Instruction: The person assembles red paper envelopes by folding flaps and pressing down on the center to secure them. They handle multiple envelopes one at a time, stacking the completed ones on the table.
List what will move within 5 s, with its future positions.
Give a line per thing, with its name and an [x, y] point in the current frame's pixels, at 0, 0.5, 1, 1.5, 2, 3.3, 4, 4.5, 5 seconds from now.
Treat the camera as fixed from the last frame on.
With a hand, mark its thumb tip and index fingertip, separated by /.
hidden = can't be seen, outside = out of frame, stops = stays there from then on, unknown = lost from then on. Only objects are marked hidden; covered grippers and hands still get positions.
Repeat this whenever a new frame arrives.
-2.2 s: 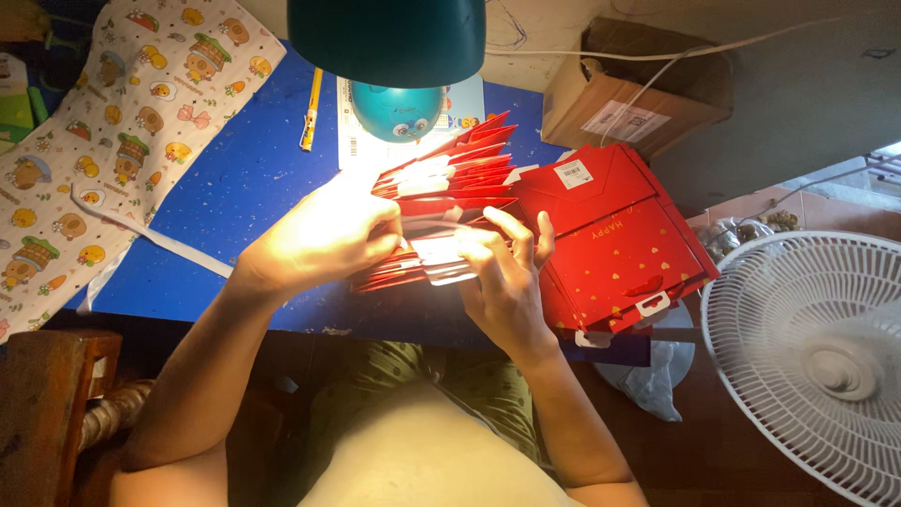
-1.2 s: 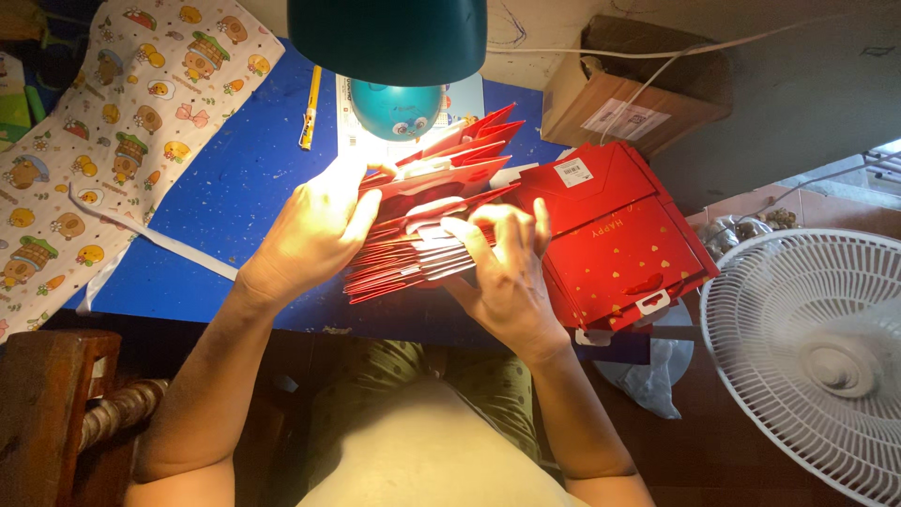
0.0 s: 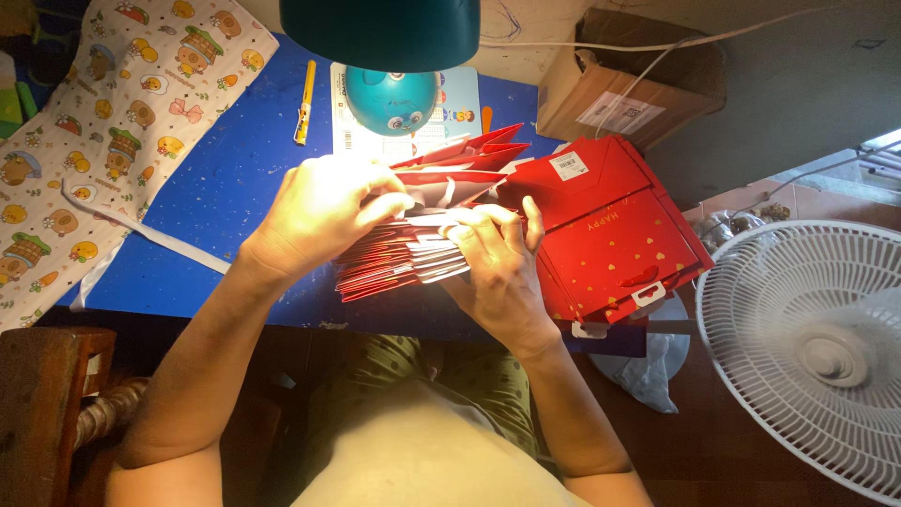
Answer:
bundle of red gift bags with white handles: [429, 218] [424, 223] [419, 213] [419, 232] [356, 217] [433, 205] stops
left hand: [399, 203]/[394, 197] [382, 205]/[377, 180] [397, 258]/[335, 187] [378, 234]/[370, 230] [374, 270]/[383, 262] [435, 318]/[398, 216] [459, 297]/[402, 220] [456, 305]/[403, 222] [457, 308]/[403, 224]
right hand: [432, 269]/[447, 231] [431, 259]/[450, 228] [441, 249]/[512, 143] [463, 237]/[479, 165] [452, 232]/[453, 211] [482, 269]/[482, 221] [451, 286]/[444, 238] [440, 299]/[448, 241] [439, 301]/[460, 239]

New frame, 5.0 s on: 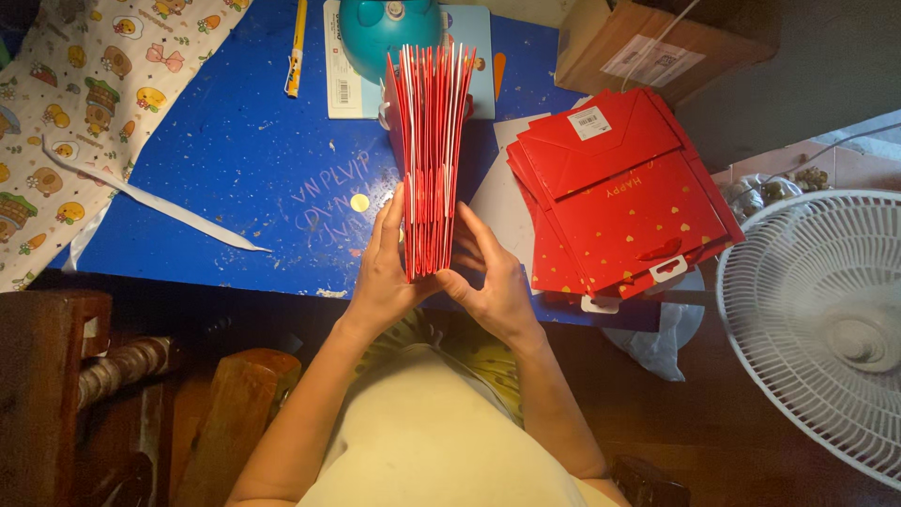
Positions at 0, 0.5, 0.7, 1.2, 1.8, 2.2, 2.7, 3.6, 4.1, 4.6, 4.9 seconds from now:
bundle of red gift bags with white handles: [429, 159] [434, 157] [432, 155] [430, 156] [435, 155] [436, 155] [436, 155] [262, 160] [249, 186] stops
left hand: [458, 279]/[398, 185] [459, 280]/[400, 184] [457, 279]/[399, 183] [456, 278]/[398, 184] [455, 277]/[403, 183] [454, 270]/[404, 183] [453, 272]/[407, 186] [349, 286]/[340, 212] [335, 266]/[334, 212] [535, 280]/[563, 222] [589, 275]/[638, 246]
right hand: [437, 273]/[463, 203] [452, 262]/[454, 227] [426, 272]/[448, 224] [424, 278]/[445, 226] [423, 276]/[442, 237] [422, 273]/[442, 238] [412, 284]/[441, 239] [370, 236]/[370, 190] [360, 257]/[361, 231] [572, 282]/[592, 252] [594, 294]/[607, 270]

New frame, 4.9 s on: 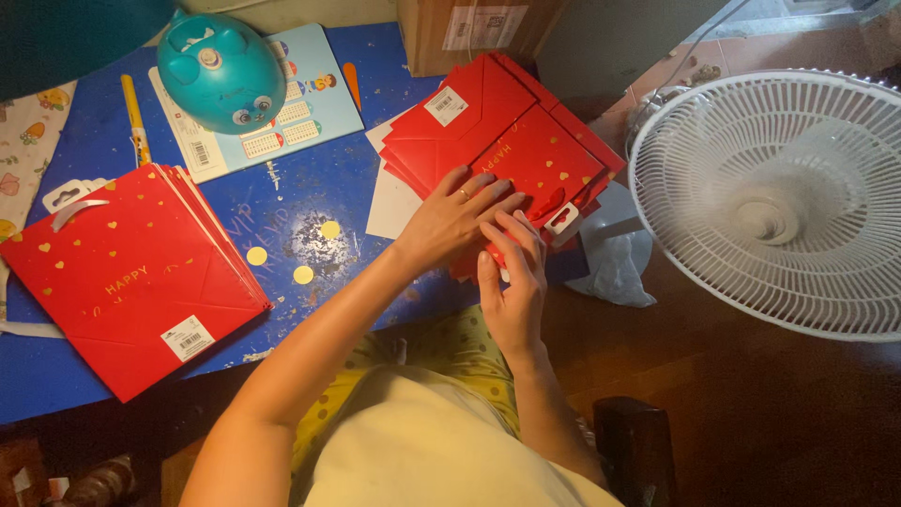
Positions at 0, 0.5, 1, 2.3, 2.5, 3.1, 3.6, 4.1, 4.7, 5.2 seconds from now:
bundle of red gift bags with red handles: [500, 152] [490, 146] [304, 144] [275, 149] [269, 152] [232, 153] [249, 164] [244, 167] [242, 167] [262, 164]
single red gift bag with gold hearts: hidden hidden [344, 235] [402, 203] stops
left hand: [491, 235]/[521, 191] [455, 209]/[478, 179] [270, 243]/[273, 229] [262, 228]/[168, 213] [283, 230]/[122, 243] [219, 281]/[128, 221] [152, 238]/[123, 195] [106, 216]/[113, 183] [151, 216]/[104, 171] [227, 196]/[224, 184]
right hand: [483, 252]/[486, 226] [519, 266]/[559, 238] [413, 212]/[458, 143] [462, 100]/[466, 63] [353, 64]/[320, 36] [211, 190]/[214, 143] [247, 209]/[251, 153] [271, 209]/[283, 167] [243, 174]/[225, 144] [266, 176]/[263, 165]

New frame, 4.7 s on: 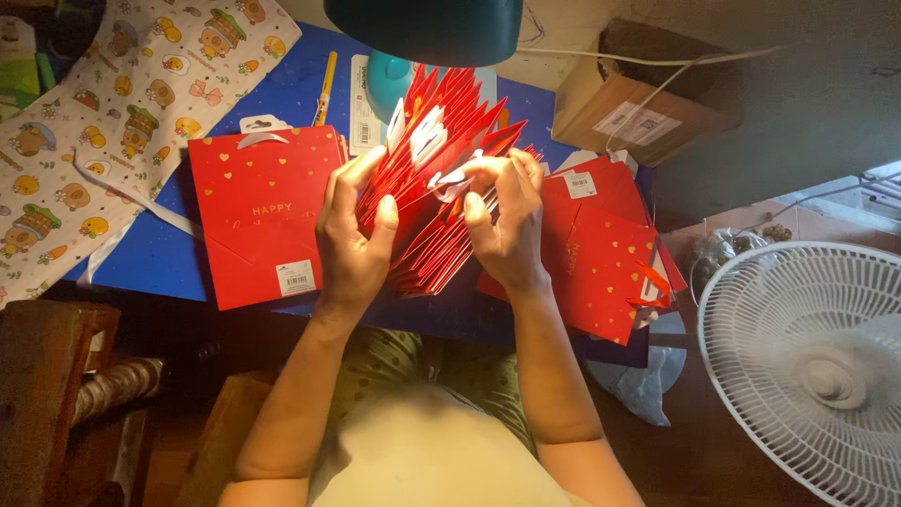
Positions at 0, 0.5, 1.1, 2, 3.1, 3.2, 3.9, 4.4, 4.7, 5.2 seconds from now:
bundle of red gift bags with red handles: [436, 180] [450, 183] [456, 183] [450, 196] [456, 215] [455, 214] [458, 217] [453, 225] [470, 228] [467, 215]
left hand: [386, 197]/[377, 153] [442, 204]/[444, 194] [429, 196]/[420, 176] [425, 258]/[414, 238] [405, 226]/[408, 192] [388, 217]/[406, 200] [436, 264]/[437, 225] [348, 245]/[335, 221] [398, 279]/[399, 230] [428, 282]/[418, 248]
right hand: [472, 194]/[468, 167] [482, 202]/[479, 192] [493, 201]/[490, 187] [545, 195]/[487, 136] [466, 226]/[459, 217] [471, 229]/[463, 222] [465, 224]/[451, 191] [475, 227]/[470, 233] [487, 226]/[476, 237] [495, 228]/[481, 189]

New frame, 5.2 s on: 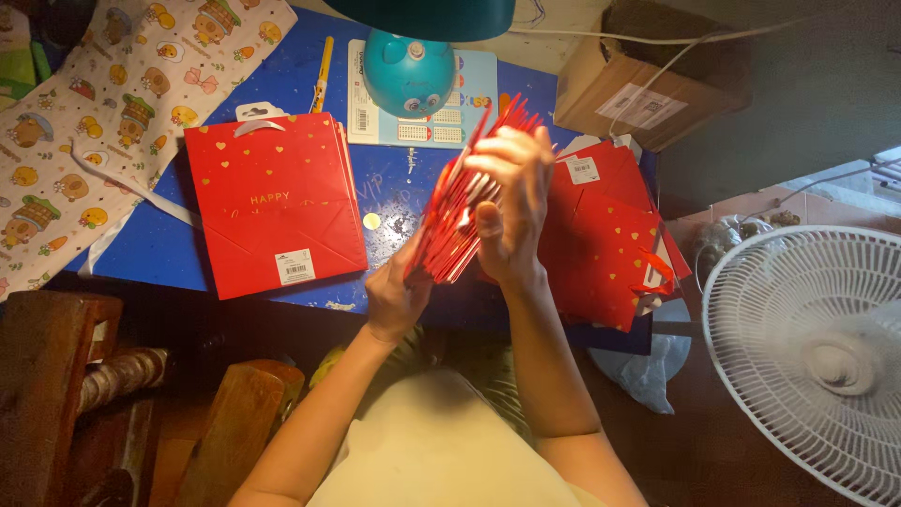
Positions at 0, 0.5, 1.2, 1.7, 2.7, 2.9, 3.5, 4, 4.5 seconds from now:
bundle of red gift bags with red handles: [465, 197] [441, 155] [449, 172] [438, 172] [437, 175] [435, 173] [441, 172] stops
left hand: [428, 267]/[417, 233] [435, 202]/[397, 107] [471, 291]/[431, 188] [455, 272]/[403, 197] [458, 286]/[416, 203] [458, 286]/[425, 208] [456, 284]/[435, 208] stops
right hand: [492, 208]/[478, 170] [451, 230]/[451, 182] [483, 212]/[458, 191] [467, 253]/[464, 225] [453, 275]/[454, 243] [448, 278]/[452, 240] [458, 270]/[460, 246] [454, 271]/[464, 248] [449, 273]/[462, 253]

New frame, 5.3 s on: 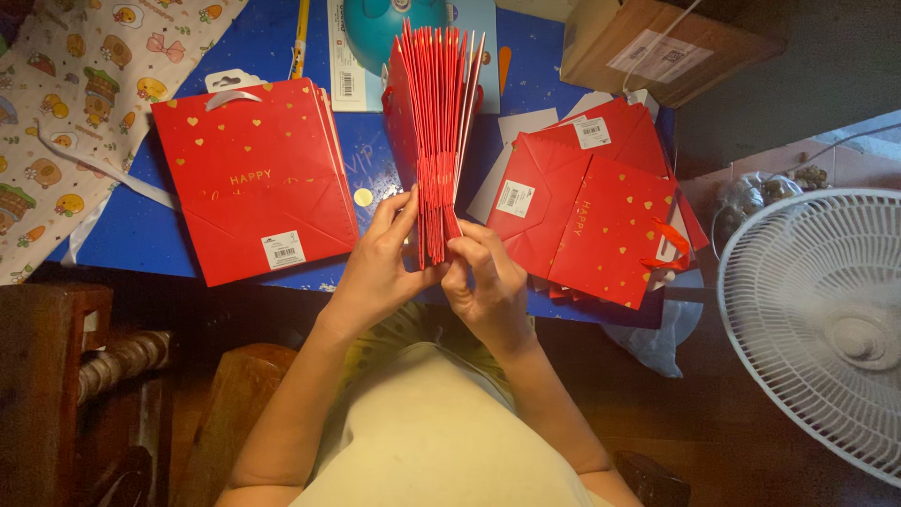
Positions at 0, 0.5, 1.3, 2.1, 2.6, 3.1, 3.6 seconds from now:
bundle of red gift bags with red handles: [434, 145] [436, 145] [437, 142] [414, 153] [180, 156] [203, 163] [243, 192]
left hand: [448, 267]/[428, 185] [446, 268]/[421, 183] [441, 261]/[421, 181] [439, 272]/[411, 204] [276, 261]/[224, 187] [310, 271]/[251, 206] [453, 319]/[461, 250]
right hand: [453, 254]/[456, 238] [439, 262]/[450, 241] [431, 252]/[455, 236] [477, 249]/[498, 200] [326, 219]/[322, 178] [336, 243]/[339, 208] [466, 293]/[488, 253]

